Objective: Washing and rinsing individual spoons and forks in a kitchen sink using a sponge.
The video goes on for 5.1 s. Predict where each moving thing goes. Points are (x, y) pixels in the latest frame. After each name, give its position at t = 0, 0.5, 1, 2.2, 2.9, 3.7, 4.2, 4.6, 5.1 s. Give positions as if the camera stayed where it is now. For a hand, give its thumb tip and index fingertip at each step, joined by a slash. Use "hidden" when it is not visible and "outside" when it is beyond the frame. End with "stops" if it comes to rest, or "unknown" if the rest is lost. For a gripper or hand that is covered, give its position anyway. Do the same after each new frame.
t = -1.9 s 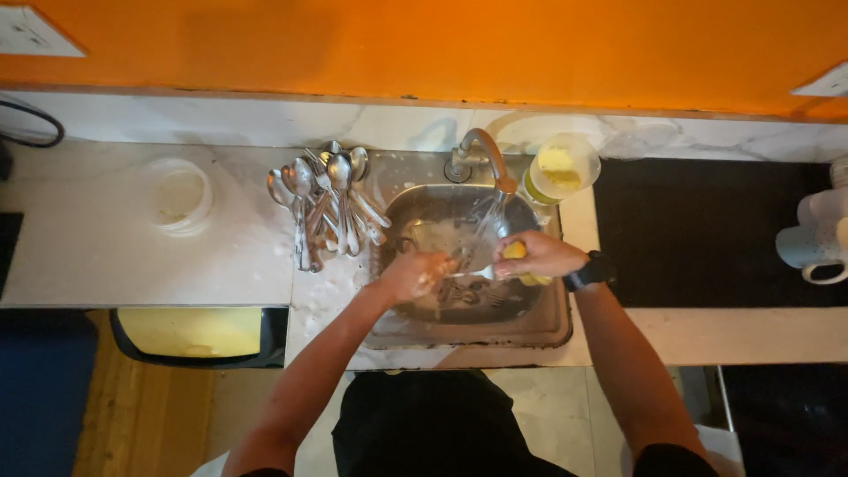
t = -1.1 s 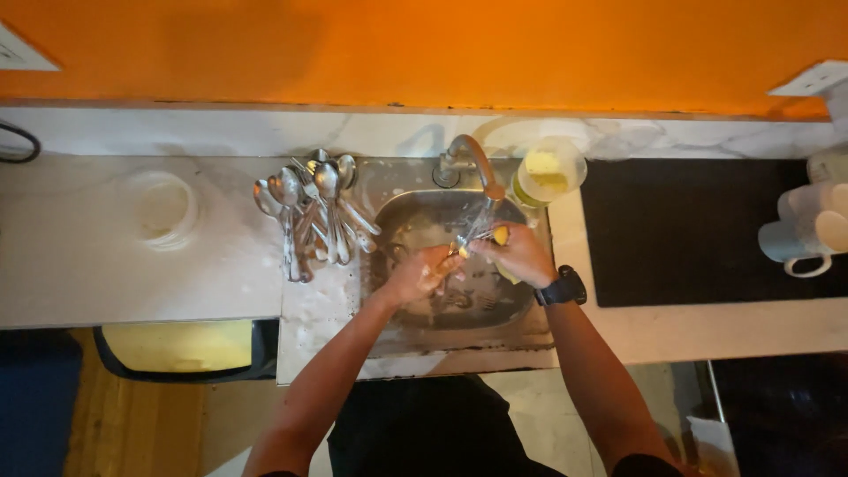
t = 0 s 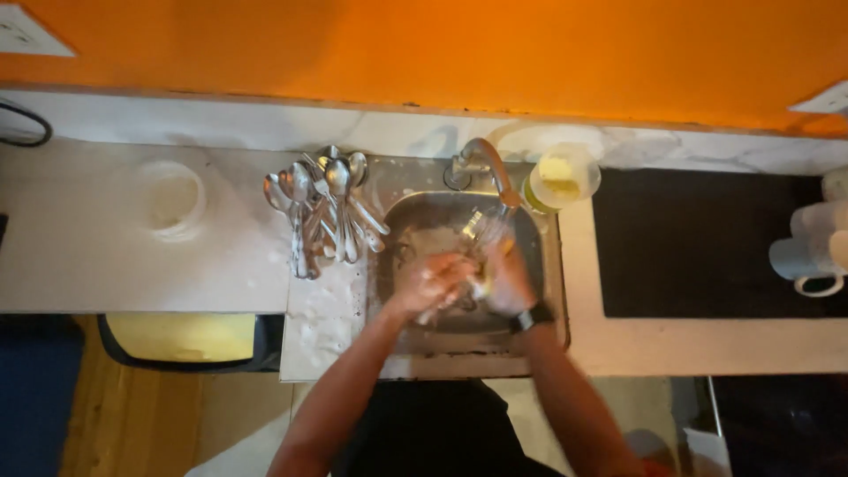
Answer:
yellow sponge: (489, 281) (494, 254) (478, 280) (472, 276) (466, 279) (464, 302) (474, 292) (483, 284) (495, 274)
pair of metal forks: (457, 254) (457, 261) (469, 272) (463, 283) (454, 269) (370, 250) (299, 192) (308, 224) (308, 224)
left hand: (461, 262)/(464, 266) (456, 278)/(464, 278) (454, 276)/(458, 295) (460, 286)/(463, 296) (452, 273)/(453, 296) (385, 208)/(399, 220) (334, 196)/(287, 164) (355, 217)/(287, 175) (449, 281)/(450, 241)
right hand: (493, 223)/(488, 226) (473, 227)/(484, 222) (476, 241)/(479, 242) (492, 250)/(459, 242) (462, 243)/(452, 253) (451, 312)/(456, 307) (459, 262)/(475, 271) (477, 293)/(480, 279) (471, 284)/(478, 269)

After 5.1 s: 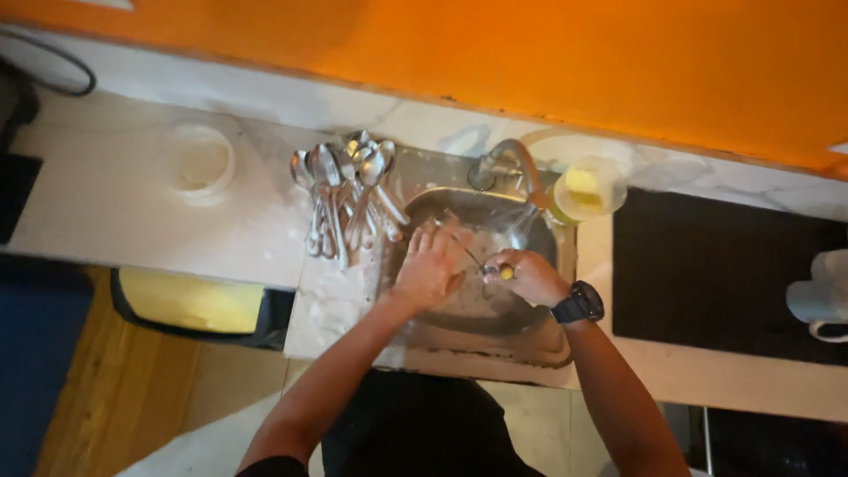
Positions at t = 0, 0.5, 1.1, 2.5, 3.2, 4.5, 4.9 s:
yellow sponge: (506, 273) (524, 263) (525, 279) (518, 249) (503, 258) (465, 244) (497, 241)
pair of metal forks: (470, 254) (485, 252) (473, 249) (486, 255) (462, 259) (459, 280) (459, 268)
left hand: (459, 275)/(465, 236) (471, 242)/(472, 250) (480, 237)/(488, 239) (470, 263)/(464, 285) (448, 291)/(452, 293) (453, 284)/(442, 289) (450, 285)/(443, 293)
right hand: (482, 280)/(490, 267) (510, 254)/(499, 249) (501, 275)/(499, 243) (508, 220)/(511, 223) (480, 236)/(487, 226) (464, 253)/(466, 233) (483, 240)/(486, 221)

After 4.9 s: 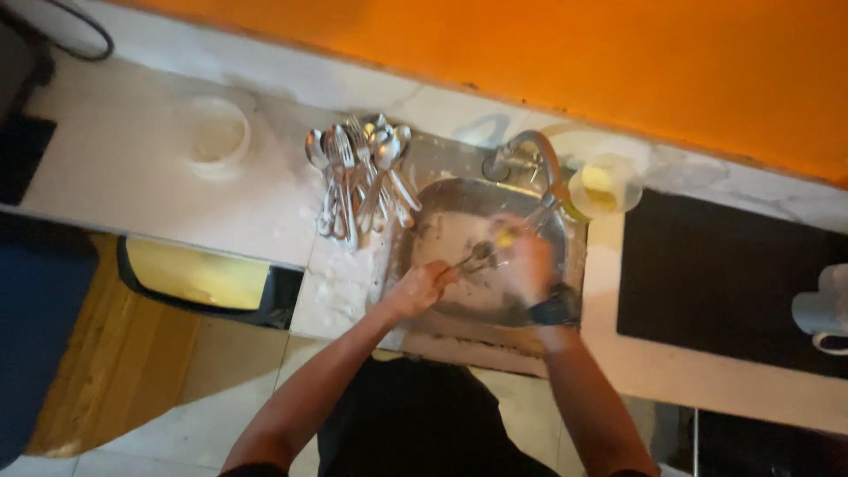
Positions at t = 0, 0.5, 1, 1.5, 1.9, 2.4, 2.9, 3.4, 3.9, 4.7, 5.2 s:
yellow sponge: (505, 240) (490, 275) (476, 261) (442, 285) (492, 270) (494, 300) (489, 306) (529, 280) (553, 238) (468, 260) (516, 247)
pair of metal forks: (466, 264) (472, 260) (479, 235) (397, 213) (328, 182) stops
pair of metal forks: hidden hidden hidden hidden hidden hidden hidden (485, 284) (478, 262) (461, 269) (483, 274)
left hand: (454, 280)/(447, 288) (451, 267)/(450, 279) (448, 281)/(444, 294) (400, 218)/(417, 222) (330, 179)/(315, 170) (355, 207)/(317, 170) (339, 206)/(303, 179) (432, 266)/(434, 232) (463, 272)/(469, 273) (452, 279)/(453, 286) (458, 286)/(461, 290)
right hand: (490, 238)/(495, 219) (502, 231)/(507, 232) (449, 248)/(448, 250) (422, 300)/(427, 292) (469, 280)/(494, 265) (497, 314)/(499, 296) (488, 314)/(496, 307) (532, 290)/(538, 287) (534, 246)/(548, 221) (469, 255)/(467, 229) (552, 220)/(519, 214)

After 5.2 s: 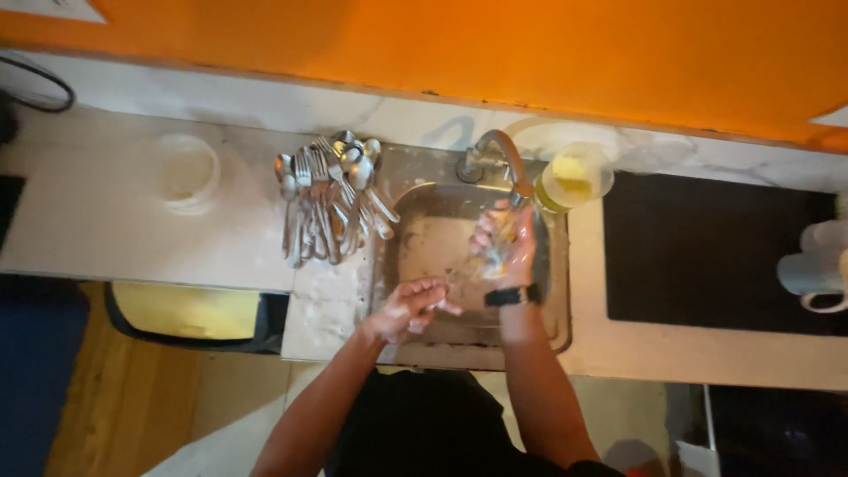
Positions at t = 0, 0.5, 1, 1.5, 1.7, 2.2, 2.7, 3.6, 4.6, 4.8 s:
yellow sponge: (501, 241) (473, 266) (469, 265) (474, 268) (462, 275) (488, 287) (470, 260) (419, 242) (519, 237) (515, 250)
pair of metal forks: (470, 272) (461, 257) (465, 248) (469, 248) (464, 242) (465, 263) (456, 257) (296, 191) (277, 215) (277, 215)
left hand: (446, 287)/(450, 290) (438, 282)/(446, 281) (443, 276)/(454, 274) (453, 278)/(460, 288) (453, 274)/(451, 293) (481, 238)/(482, 236) (438, 201)/(441, 204) (308, 201)/(287, 183) (440, 262)/(433, 229) (488, 260)/(489, 267)
right hand: (533, 211)/(500, 208) (512, 221)/(460, 221) (461, 228)/(467, 220) (477, 231)/(462, 231) (463, 234)/(456, 240) (453, 260)/(462, 267) (426, 255)/(441, 257) (419, 246)/(420, 226) (497, 221)/(514, 211) (497, 231)/(521, 210)

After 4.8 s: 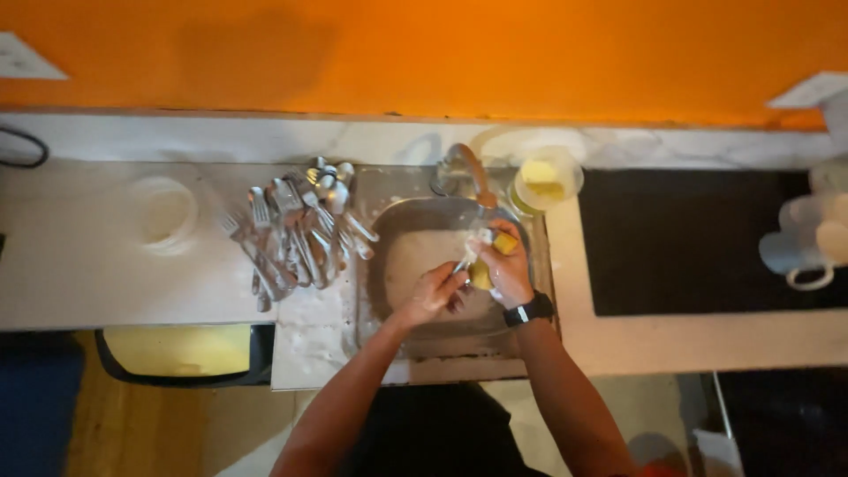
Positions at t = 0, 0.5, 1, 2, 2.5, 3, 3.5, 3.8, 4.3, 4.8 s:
yellow sponge: (490, 261) (501, 270) (510, 282) (458, 261) (479, 256) (455, 278) (459, 271) (442, 284) (442, 287) (443, 299)
pair of metal spoons: (468, 260) (440, 239) (443, 256) (447, 270) (449, 273) (441, 279) (436, 265) (439, 267) (437, 265) (415, 272)
left hand: (465, 274)/(468, 280) (451, 246)/(454, 253) (453, 263)/(458, 275) (445, 286)/(445, 298) (449, 291)/(450, 301) (436, 293)/(438, 304) (437, 283)/(438, 303) (444, 293)/(453, 305) (437, 296)/(441, 312) (415, 247)/(420, 254)
right hand: (471, 244)/(492, 221) (473, 262)/(477, 259) (481, 282)/(487, 261) (446, 254)/(448, 237) (458, 240)/(454, 253) (443, 244)/(449, 258) (444, 250)/(446, 267) (422, 251)/(422, 267) (412, 272)/(413, 287) (410, 287)/(421, 301)

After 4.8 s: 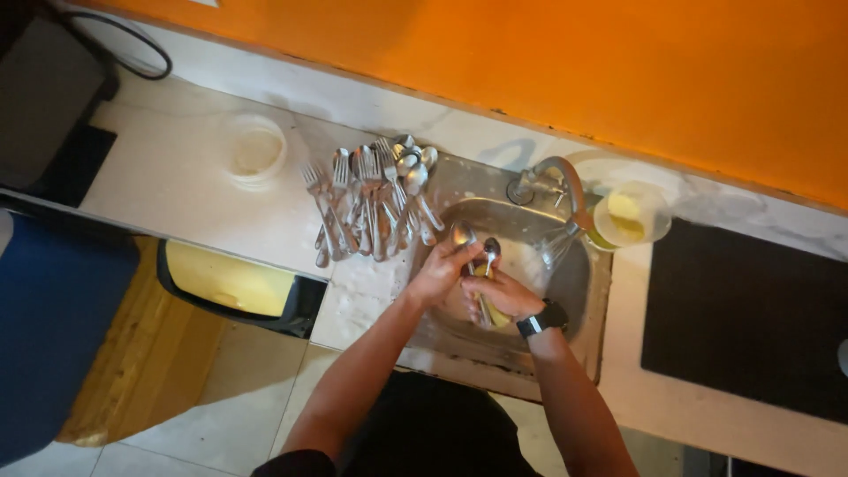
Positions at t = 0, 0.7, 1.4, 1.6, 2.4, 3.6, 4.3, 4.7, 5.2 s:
yellow sponge: (492, 302) (500, 321) (493, 312) (498, 311) (551, 275) (495, 275) (506, 305) (516, 285) (519, 286)
pair of metal spoons: (476, 268) (362, 201) (345, 190) (345, 190) (345, 190) (345, 190) hidden hidden hidden
metal spoon: hidden hidden hidden hidden (499, 273) (493, 259) (353, 188) stops
left hand: (483, 244)/(485, 252) (384, 193)/(387, 204) (381, 214)/(321, 176) (374, 202)/(318, 169) (476, 276)/(468, 290) (460, 299)/(467, 285) (354, 186)/(345, 181) (362, 220)/(352, 196) (413, 276)/(415, 261)
right hand: (462, 281)/(469, 297) (478, 310)/(479, 321) (485, 330)/(490, 303) (487, 320)/(500, 310) (539, 276)/(542, 259) (479, 261)/(475, 269) (503, 308)/(516, 290) (522, 286)/(529, 285) (513, 295)/(519, 291)

